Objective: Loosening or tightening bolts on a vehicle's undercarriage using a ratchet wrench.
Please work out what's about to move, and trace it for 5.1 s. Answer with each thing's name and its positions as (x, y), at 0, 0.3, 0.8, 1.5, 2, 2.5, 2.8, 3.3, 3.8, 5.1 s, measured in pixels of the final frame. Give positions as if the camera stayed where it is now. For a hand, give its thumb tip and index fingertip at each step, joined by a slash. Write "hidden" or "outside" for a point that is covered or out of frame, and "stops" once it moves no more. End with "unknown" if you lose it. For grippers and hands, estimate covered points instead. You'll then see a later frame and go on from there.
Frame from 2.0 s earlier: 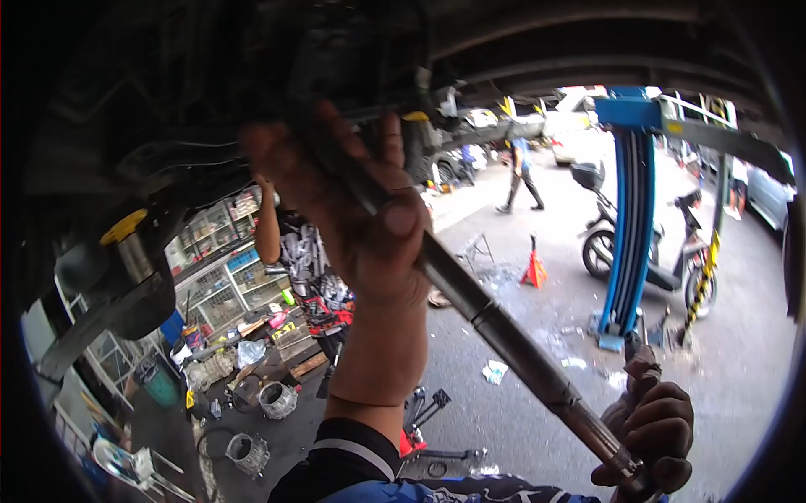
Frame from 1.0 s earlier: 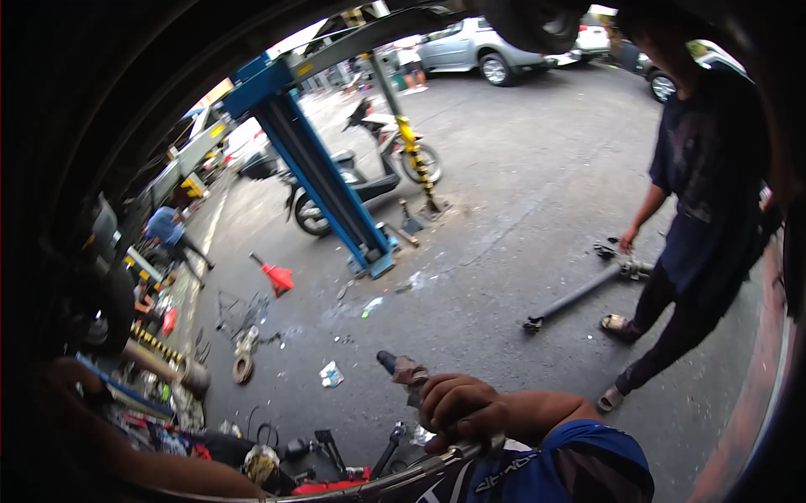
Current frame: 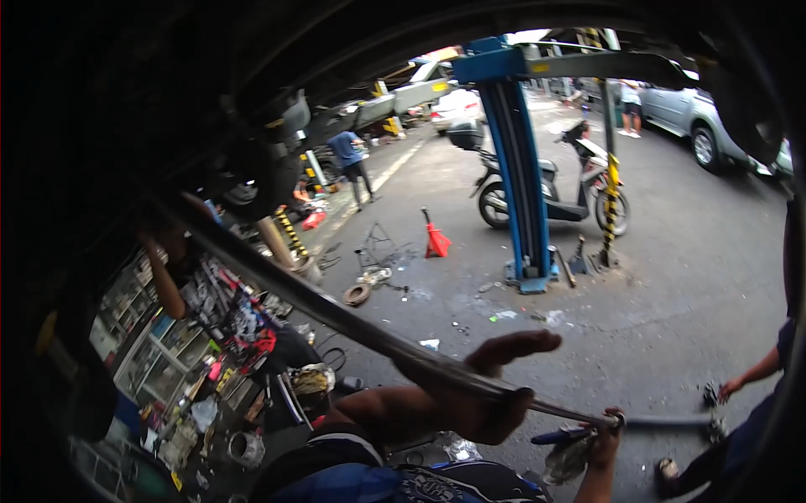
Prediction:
ratchet wrench with long extension bar and rag-wrapped handle: (384, 346) (444, 381) (447, 272) (368, 274) (374, 246) (376, 239) (376, 267) (389, 277) (389, 265) (324, 230)
left hand: (530, 386)/(521, 341) (544, 371)/(550, 349) (575, 325)/(541, 274) (543, 290)/(544, 283) (485, 234)/(464, 218) (466, 218)/(437, 212) (501, 249)/(477, 231) (492, 265)/(472, 253) (375, 238)/(364, 228) (251, 183)/(250, 185)
right hand: (601, 419)/(607, 411) (618, 396)/(620, 390) (623, 395)/(618, 389) (602, 358)/(599, 363) (566, 292)/(565, 298) (561, 272)/(559, 277) (575, 291)/(573, 299) (579, 277)/(578, 282) (539, 282)/(532, 294) (404, 278)/(407, 263)

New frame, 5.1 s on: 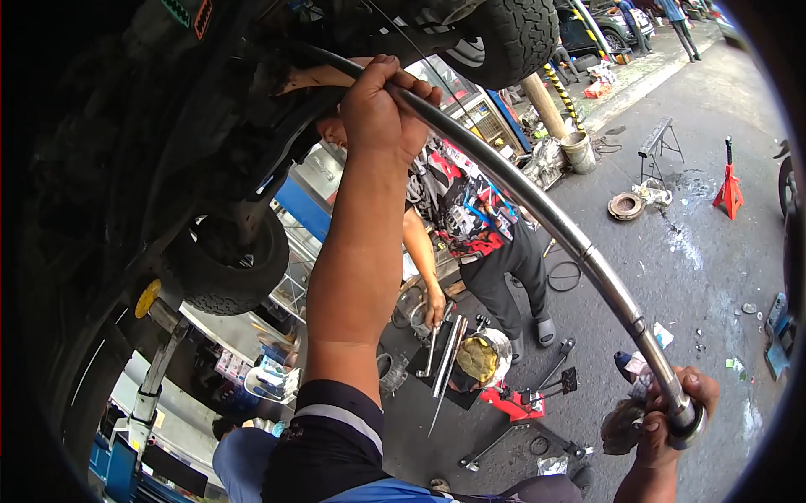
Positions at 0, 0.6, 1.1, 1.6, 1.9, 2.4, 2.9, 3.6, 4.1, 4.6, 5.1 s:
ratchet wrench with long extension bar and rag-wrapped handle: (554, 220) (567, 180) (573, 157) (592, 153) (592, 141) (565, 183) (558, 187) (491, 226) (495, 234) (514, 206) (603, 126)
left hand: (390, 59)/(391, 61) (395, 43)/(400, 49) (382, 30)/(387, 35) (377, 26)/(385, 30) (374, 20)/(378, 25) (360, 33)/(364, 38) (548, 283)/(558, 247) (662, 403)/(671, 398) (664, 404)/(681, 394) (702, 382)/(716, 370) (766, 313)/(758, 304)
right hand: (645, 430)/(688, 376) (688, 394)/(705, 329) (703, 392)/(768, 323) (709, 380)/(767, 315) (712, 366)/(770, 295) (676, 406)/(729, 326) (666, 394)/(726, 333) (615, 464)/(700, 388) (672, 396)/(657, 387) (680, 340)/(698, 312) (693, 335)/(703, 319)

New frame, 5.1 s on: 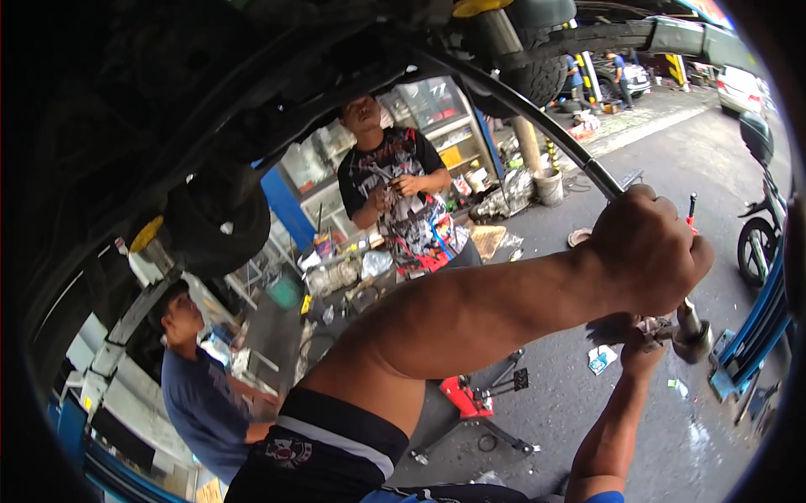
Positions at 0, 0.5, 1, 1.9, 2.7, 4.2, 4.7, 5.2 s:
ratchet wrench with long extension bar and rag-wrapped handle: (586, 163) (546, 182) (579, 161) (598, 120) (598, 131) (662, 289) (727, 352) (645, 302)
left hand: (680, 265)/(672, 257) (653, 294)/(638, 285) (681, 260)/(673, 249) (698, 252)/(713, 212) (689, 241)/(704, 212) (672, 282)/(685, 245) unknown
right hand: (636, 314)/(644, 305) (650, 299)/(671, 284) (623, 323)/(630, 323) (694, 285)/(709, 277) (645, 337)/(649, 334) unknown

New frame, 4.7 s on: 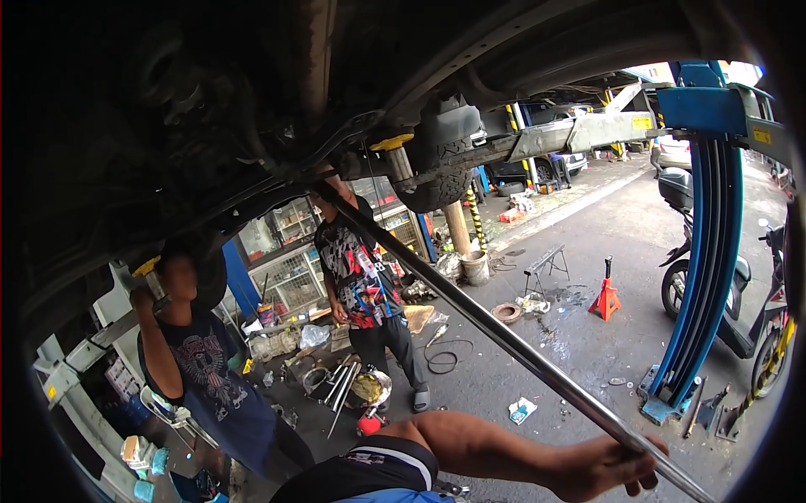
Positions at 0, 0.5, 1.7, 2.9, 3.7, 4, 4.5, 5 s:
ratchet wrench with long extension bar and rag-wrapped handle: (510, 342) (507, 341) (407, 309) (287, 236) (296, 254) (299, 239) (330, 254) (370, 244)
left hand: (651, 469)/(667, 466) (648, 481)/(656, 478) (325, 146)/(333, 159) (297, 146)/(303, 151) (299, 139)/(307, 145) (301, 135)/(308, 141) (304, 135)/(307, 142) (313, 131)/(314, 139)

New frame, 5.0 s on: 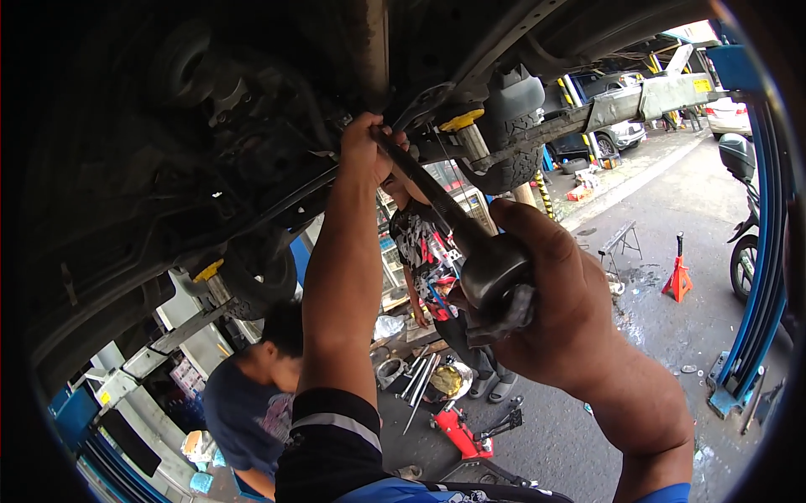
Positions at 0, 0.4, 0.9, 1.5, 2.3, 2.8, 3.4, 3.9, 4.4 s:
ratchet wrench with long extension bar and rag-wrapped handle: (463, 229) (458, 240) (453, 246) (418, 256) (454, 270) (469, 233) (454, 177) (407, 208) (402, 156)
left hand: (377, 114)/(380, 121) (375, 117)/(377, 127) (372, 118)/(373, 126) (358, 118)/(362, 126) (454, 201)/(440, 204) (478, 172)/(444, 183) (449, 122)/(420, 143) (402, 160)/(401, 143) (405, 126)/(392, 88)
right hand: (483, 306)/(500, 214) (467, 320)/(491, 224) (436, 332)/(482, 229) (400, 352)/(442, 242) (506, 284)/(448, 209) (413, 300)/(485, 218) (395, 274)/(457, 175) (470, 221)/(435, 139) (357, 229)/(415, 105)

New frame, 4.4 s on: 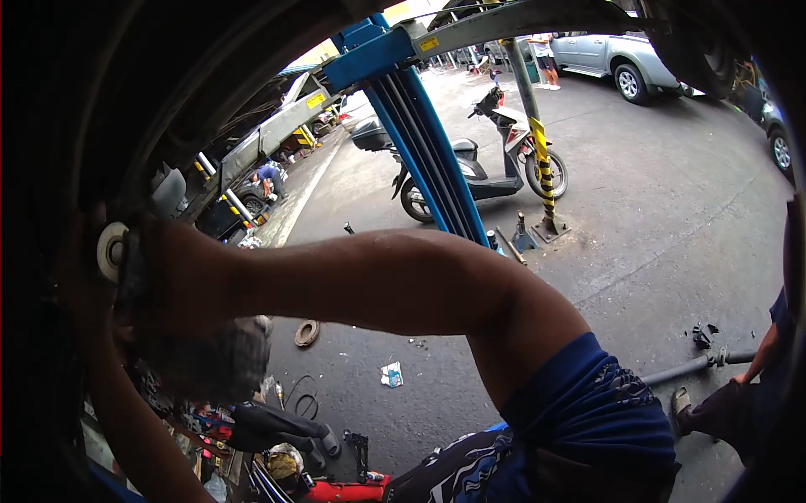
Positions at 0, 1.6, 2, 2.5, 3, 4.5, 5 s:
ratchet wrench with long extension bar and rag-wrapped handle: (116, 251) (200, 217) (182, 229) (189, 222) (186, 269) (162, 347) (157, 347)
left hand: (108, 237)/(94, 207) (152, 204)/(139, 222) (130, 216)/(122, 233) (125, 206)/(113, 233) (121, 229)/(113, 249) (108, 255)/(103, 287) (110, 255)/(104, 283)
right hand: (114, 289)/(124, 192) (216, 222)/(205, 201) (199, 245)/(186, 218) (244, 256)/(245, 229) (253, 144)/(242, 109) (243, 241)/(254, 215) (228, 177)/(213, 149)

